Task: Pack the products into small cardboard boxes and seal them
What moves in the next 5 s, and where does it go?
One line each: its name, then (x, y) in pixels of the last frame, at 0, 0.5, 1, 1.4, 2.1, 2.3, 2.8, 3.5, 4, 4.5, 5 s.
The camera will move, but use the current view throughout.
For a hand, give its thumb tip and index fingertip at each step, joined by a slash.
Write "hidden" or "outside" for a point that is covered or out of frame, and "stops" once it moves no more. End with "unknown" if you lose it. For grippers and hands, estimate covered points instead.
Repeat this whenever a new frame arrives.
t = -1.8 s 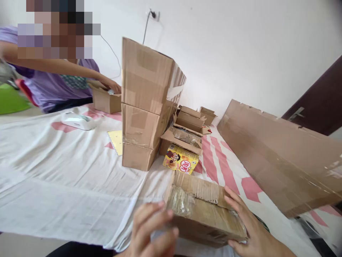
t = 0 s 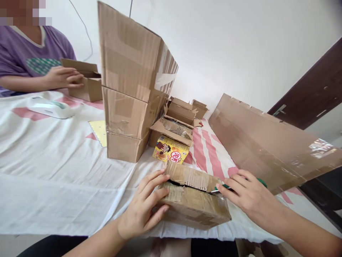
green utility knife: (235, 187) (239, 193) (232, 196) (233, 206) stops
right hand: (232, 190)/(219, 187) (254, 199)/(237, 194) (232, 200)/(228, 191) (230, 197)/(226, 191) (232, 187)/(229, 191) (231, 192)/(230, 197) (232, 197)/(233, 201) (254, 200)/(255, 205) (260, 241)/(253, 236) (252, 238)/(246, 227) (255, 226)/(252, 227)

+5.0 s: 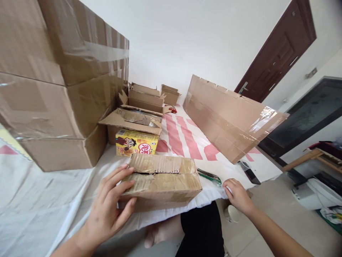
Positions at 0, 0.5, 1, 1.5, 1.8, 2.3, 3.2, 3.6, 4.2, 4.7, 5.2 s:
small cardboard box with torn flap: (163, 182) (164, 182) (163, 183) (162, 184) (163, 184) (159, 183) (162, 181) (166, 184) (166, 185) (171, 184) (175, 199)
left hand: (132, 196)/(135, 185) (133, 194)/(133, 180) (125, 195)/(125, 173) (123, 196)/(120, 175) (122, 191)/(125, 176) (134, 204)/(128, 161) (144, 200)/(130, 162) (143, 217)/(130, 167) (144, 210)/(133, 164) (146, 208)/(133, 164) (151, 237)/(138, 188)
right hand: (226, 187)/(224, 189) (228, 195)/(224, 196) (224, 194)/(226, 198) (225, 193)/(231, 198) (224, 186)/(227, 188) (168, 200)/(168, 180) (180, 190)/(177, 186) (172, 187)/(173, 154) (179, 177)/(175, 177) (203, 175)/(202, 170) (202, 180)/(202, 174)

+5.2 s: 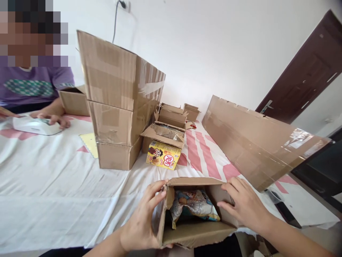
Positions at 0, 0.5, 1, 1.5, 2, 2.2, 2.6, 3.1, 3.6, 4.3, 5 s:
small cardboard box with torn flap: (197, 213) (197, 209) (198, 209) (173, 175) (169, 177) (174, 181) stops
blue snack packet: (193, 206) (191, 204) (192, 205) (227, 170) (240, 190) (246, 198) (189, 142) (180, 139) (238, 217) (168, 213) (167, 202)
left hand: (171, 247)/(167, 193) (174, 241)/(168, 187) (173, 234)/(166, 182) (154, 190)/(140, 159) (150, 185)/(143, 172) (194, 205)/(193, 170) (179, 143)/(169, 134) (168, 143)/(164, 134) (193, 200)/(189, 205) (151, 203)/(167, 192) (153, 190)/(147, 193)
right hand: (222, 200)/(222, 193) (209, 214)/(210, 202) (209, 190)/(210, 198) (250, 163)/(243, 165) (252, 171)/(249, 178) (252, 173)/(250, 180) (204, 145)/(201, 134) unknown

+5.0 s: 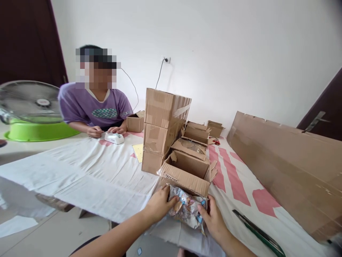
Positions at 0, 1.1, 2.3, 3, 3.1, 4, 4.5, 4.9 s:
small cardboard box with torn flap: (187, 173) (186, 173) (184, 169) (184, 165) (185, 165) (186, 168) (191, 173) (196, 163)
blue snack packet: (187, 207) (184, 195) (165, 173) stops
open cardboard box with taped flaps: (190, 148) (190, 148) (187, 148) (190, 145) (191, 145) (189, 137) stops
left hand: (176, 195)/(171, 197) (166, 178)/(164, 173) (174, 185)/(173, 173) (174, 185)/(175, 171) (175, 187)/(175, 169) (173, 183)/(175, 168) (172, 195)/(174, 165) (170, 197)/(178, 177)
right hand: (201, 203)/(203, 193) (195, 203)/(201, 183) (190, 153)/(194, 153) (198, 153)/(197, 152) (198, 152)/(197, 151) (190, 152)/(190, 144) (191, 167)/(187, 151) (195, 155)/(188, 145)

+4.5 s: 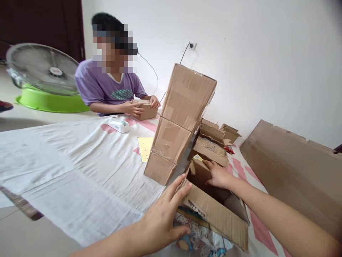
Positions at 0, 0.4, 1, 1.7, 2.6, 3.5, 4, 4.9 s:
small cardboard box with torn flap: (215, 203) (213, 179) (209, 172) (214, 167) stops
green utility knife: outside outside outside outside outside outside outside (263, 236)
blue snack packet: (202, 237) (202, 237) (209, 233) (197, 214) (202, 182) stops
small taped cardboard box: (144, 110) (144, 110) (144, 110) (144, 110) (144, 110) outside outside outside
left hand: (182, 229)/(191, 186) (178, 230)/(193, 202) (186, 225)/(195, 212) (188, 210)/(195, 200) outside (202, 255)/(216, 247) (197, 218)/(201, 201) (199, 228)/(212, 208)
right hand: (206, 184)/(202, 160) (210, 166)/(203, 151) (207, 161)/(205, 146) (208, 218)/(193, 200) (110, 210)/(136, 160) outside outside (269, 243)/(253, 219)

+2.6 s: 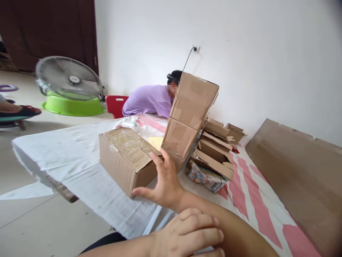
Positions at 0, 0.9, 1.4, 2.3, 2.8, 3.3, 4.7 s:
green utility knife: hidden outside outside (261, 219) (241, 225) (253, 238) outside
small taped cardboard box: (130, 158) outside (244, 256) outside outside outside outside
left hand: outside (208, 230)/(220, 223) (203, 203)/(206, 190) (205, 211)/(216, 197) (206, 213)/(216, 198) (205, 213)/(214, 198) (209, 217)/(210, 210)
right hand: (132, 194)/(150, 154) outside outside (268, 227)/(253, 206) (247, 227)/(229, 217) (271, 246)/(247, 232) outside

